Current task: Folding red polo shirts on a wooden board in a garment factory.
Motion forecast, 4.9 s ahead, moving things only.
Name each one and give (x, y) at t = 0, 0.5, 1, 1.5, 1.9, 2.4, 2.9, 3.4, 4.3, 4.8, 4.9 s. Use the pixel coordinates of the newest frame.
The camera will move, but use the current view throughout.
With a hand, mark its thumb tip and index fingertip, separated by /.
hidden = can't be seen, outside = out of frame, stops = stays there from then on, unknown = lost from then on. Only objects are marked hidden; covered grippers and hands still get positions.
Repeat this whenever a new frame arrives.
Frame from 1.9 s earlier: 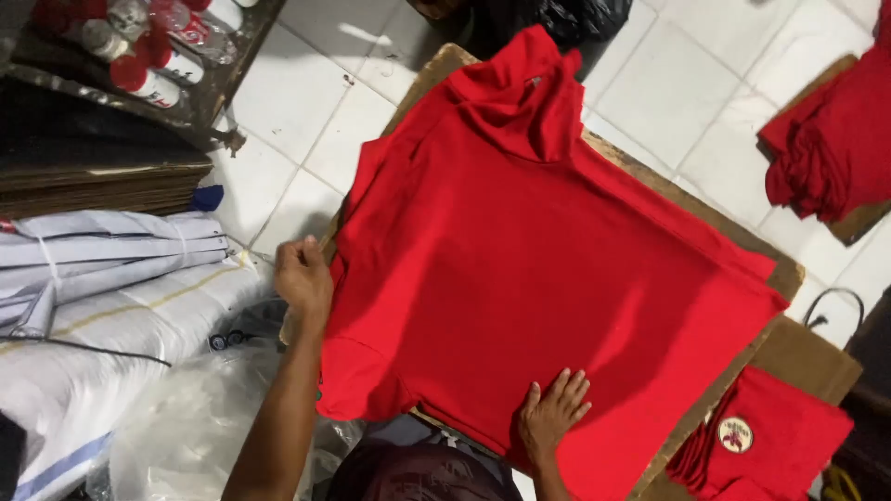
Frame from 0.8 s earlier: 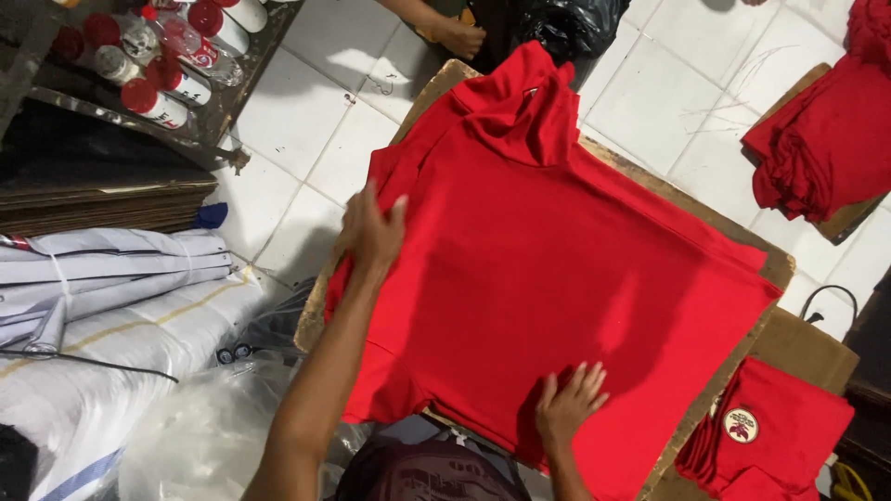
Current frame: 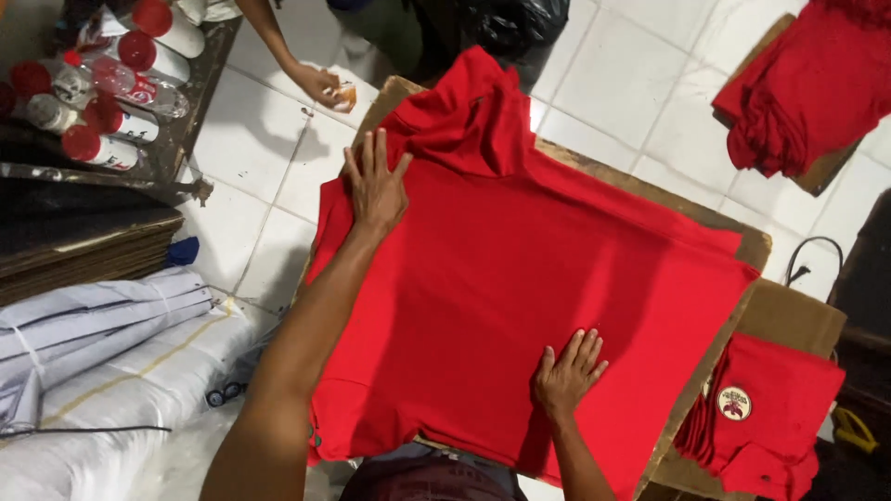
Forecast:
red polo shirt: (501, 278) (501, 278) (501, 278) (492, 271) (504, 279) (505, 288) (513, 300) (514, 270) (511, 268) (520, 272) (518, 273)
left hand: (397, 182)/(410, 153) (421, 296)/(403, 253) (315, 396)/(293, 386) (323, 419)/(301, 410) (336, 423)/(310, 418) (314, 461)/(286, 491) (333, 362)/(327, 364) (329, 303)/(326, 288) (305, 314)/(301, 295) (313, 319)/(299, 302) (328, 313)/(313, 297)
right hand: (549, 350)/(582, 333) (547, 348)/(579, 331) (605, 446)/(632, 441) (608, 476)/(616, 484) (620, 492)/(630, 495) outside/(624, 493) (703, 450)/(714, 479) (638, 435)/(655, 419) (641, 441)/(648, 434) (506, 293)/(518, 281) (448, 264)/(470, 231)

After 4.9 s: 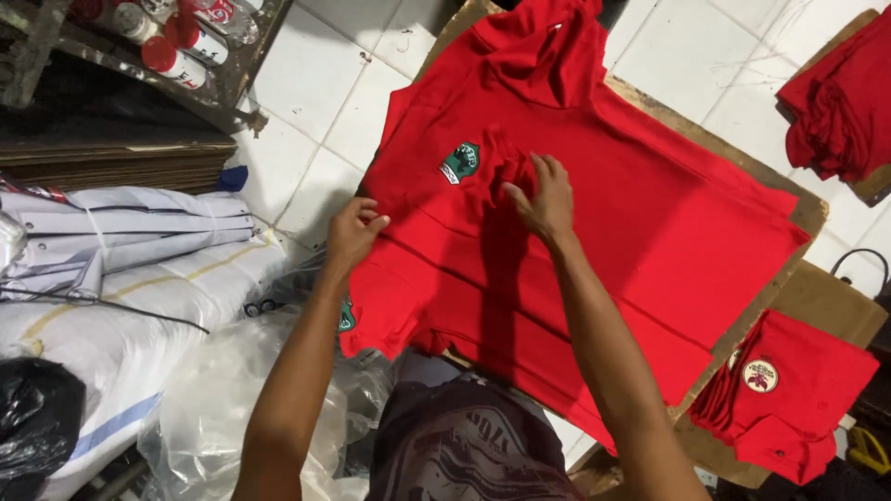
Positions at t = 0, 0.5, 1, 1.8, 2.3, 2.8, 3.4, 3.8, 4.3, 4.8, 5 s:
left hand: (387, 219)/(375, 203) (380, 210)/(373, 207) (380, 209)/(373, 206) (366, 213)/(357, 200) (365, 211)/(355, 203) (356, 217)/(346, 199) (550, 49)/(524, 13) (595, 48)/(584, 15) (600, 52)/(596, 32) (579, 46)/(568, 36) outside
right hand: (508, 184)/(533, 156) (515, 160)/(525, 142) (498, 114)/(504, 95) (692, 360)/(701, 361) (658, 387)/(674, 378) (656, 396)/(674, 384) (759, 246)/(777, 222) (757, 244)/(786, 234) (774, 334)/(805, 336) (743, 398)/(772, 412) (759, 409)/(792, 428)

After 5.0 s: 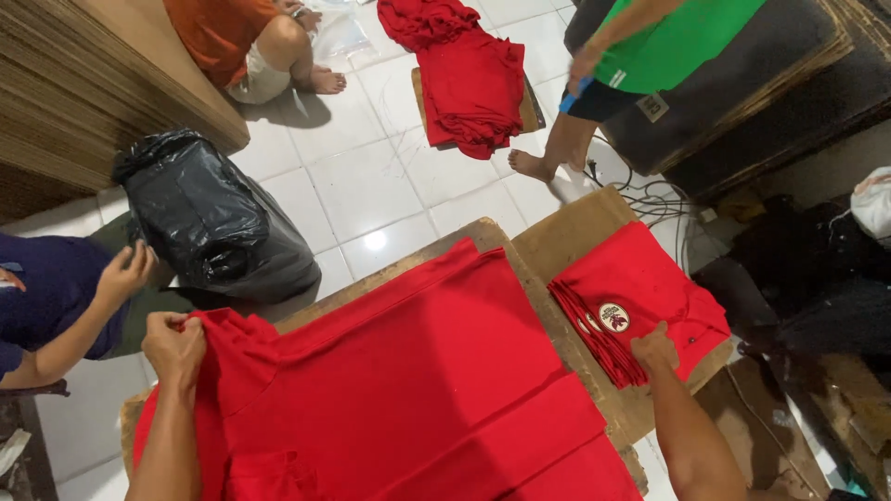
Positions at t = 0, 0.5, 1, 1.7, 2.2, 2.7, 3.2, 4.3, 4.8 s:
red polo shirt: (390, 411) (388, 404) (388, 410) (391, 424) (387, 419) (355, 435) (343, 440) (364, 433) (346, 438)
left hand: (187, 323)/(184, 321) (177, 328)/(178, 347) (163, 330)/(169, 324) (224, 365)/(192, 342) (243, 350)/(203, 347) (213, 351)/(194, 347) (219, 353)/(191, 338) (186, 363)/(194, 360) (225, 356)/(191, 353)
right hand: (639, 340)/(667, 322) (600, 315)/(608, 296) (377, 113)/(391, 127) (485, 270)/(479, 255) (243, 314)/(241, 298) (195, 311)/(206, 311) (190, 353)/(196, 348) (250, 315)/(247, 314) (229, 344)/(233, 336)

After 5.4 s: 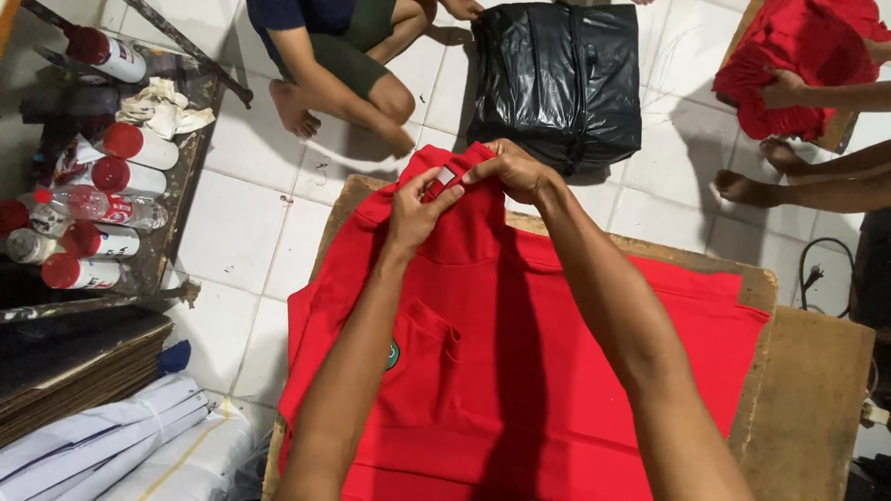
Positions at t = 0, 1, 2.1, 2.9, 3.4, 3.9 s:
red polo shirt: (529, 369) (540, 361) (529, 419) (509, 411) stops
left hand: (464, 191)/(440, 167) (438, 177)/(443, 158) (356, 451)/(375, 441) (354, 432)/(379, 394) (381, 368)/(376, 357) (374, 374)/(371, 362)
right hand: (465, 182)/(473, 174) (731, 329)/(729, 314) (702, 466)/(710, 449) (469, 437)/(455, 415) (454, 377)/(471, 352) (459, 372)/(468, 364)

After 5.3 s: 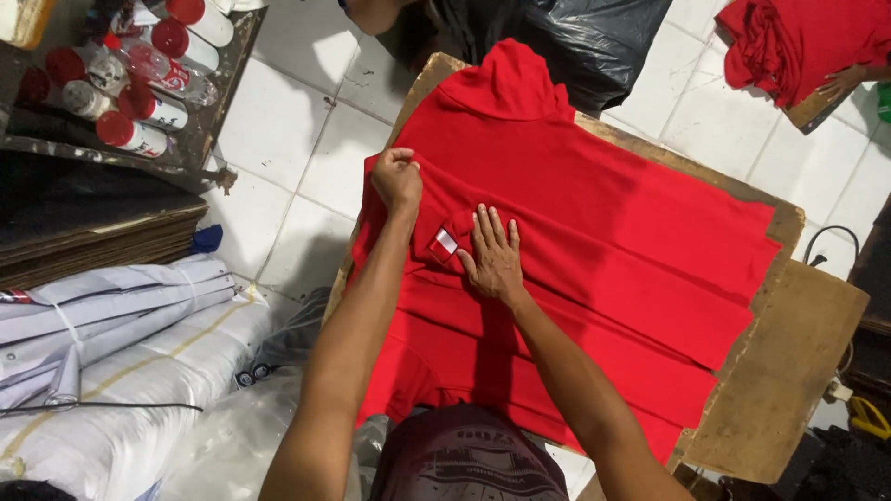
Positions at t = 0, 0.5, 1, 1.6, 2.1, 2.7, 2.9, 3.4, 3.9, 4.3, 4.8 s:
red polo shirt: (550, 285) (546, 291) (542, 286) (553, 279) (550, 293) (536, 298) (550, 297) (569, 307) (562, 307) (581, 315) (548, 290)
left hand: (416, 167)/(413, 156) (364, 188)/(355, 182) (386, 256)/(386, 250) (431, 155)/(434, 143) (469, 203)/(450, 169) (584, 324)/(592, 308) (581, 323)/(581, 319) (746, 372)/(753, 328) (754, 331)/(742, 300) (725, 310)/(725, 300) (687, 299)/(680, 282)
right hand: (457, 251)/(472, 214) (456, 250)/(472, 215) (458, 249)/(473, 213) (448, 229)/(463, 192) (446, 233)/(459, 192) (697, 372)/(714, 359) (709, 378)/(717, 373) (713, 390)/(716, 389) (680, 414)/(691, 414) (689, 428)/(700, 435) (614, 384)/(628, 366)

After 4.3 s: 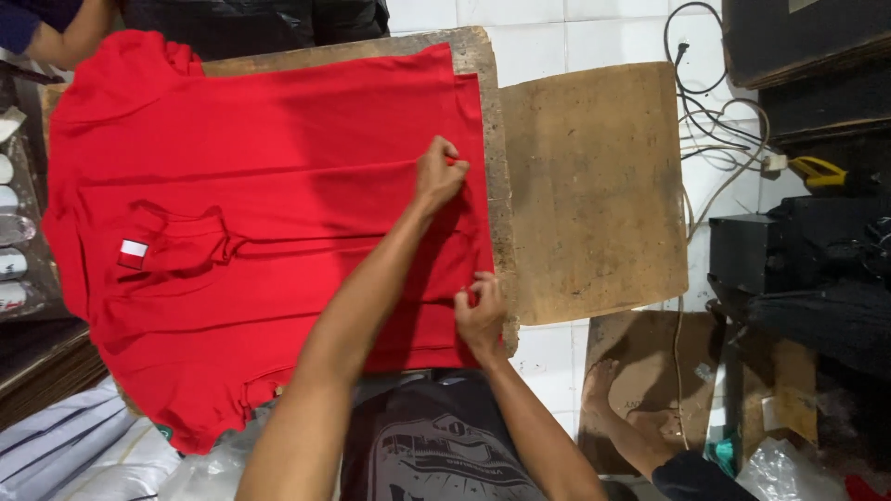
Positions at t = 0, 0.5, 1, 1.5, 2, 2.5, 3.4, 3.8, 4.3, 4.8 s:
red polo shirt: (292, 248) (263, 241) (262, 242) (253, 239) (258, 245) (268, 247) (133, 269) (113, 266) (136, 264) outside
left hand: (463, 162)/(455, 152) (405, 174)/(398, 162) (401, 169)/(432, 161) (374, 203)/(365, 170) (442, 290)/(439, 283) (434, 292)/(424, 284) (108, 325)/(105, 324) (102, 325)/(99, 328) (139, 323)/(143, 329) outside
right hand: (467, 292)/(472, 294) (386, 290)/(380, 268) (383, 291)/(379, 266) (397, 238)/(412, 201) (426, 175)/(413, 158) (425, 162)/(424, 159) (70, 193)/(67, 182) (60, 190)/(57, 181) (94, 199)/(93, 187) (83, 204)/(63, 152)

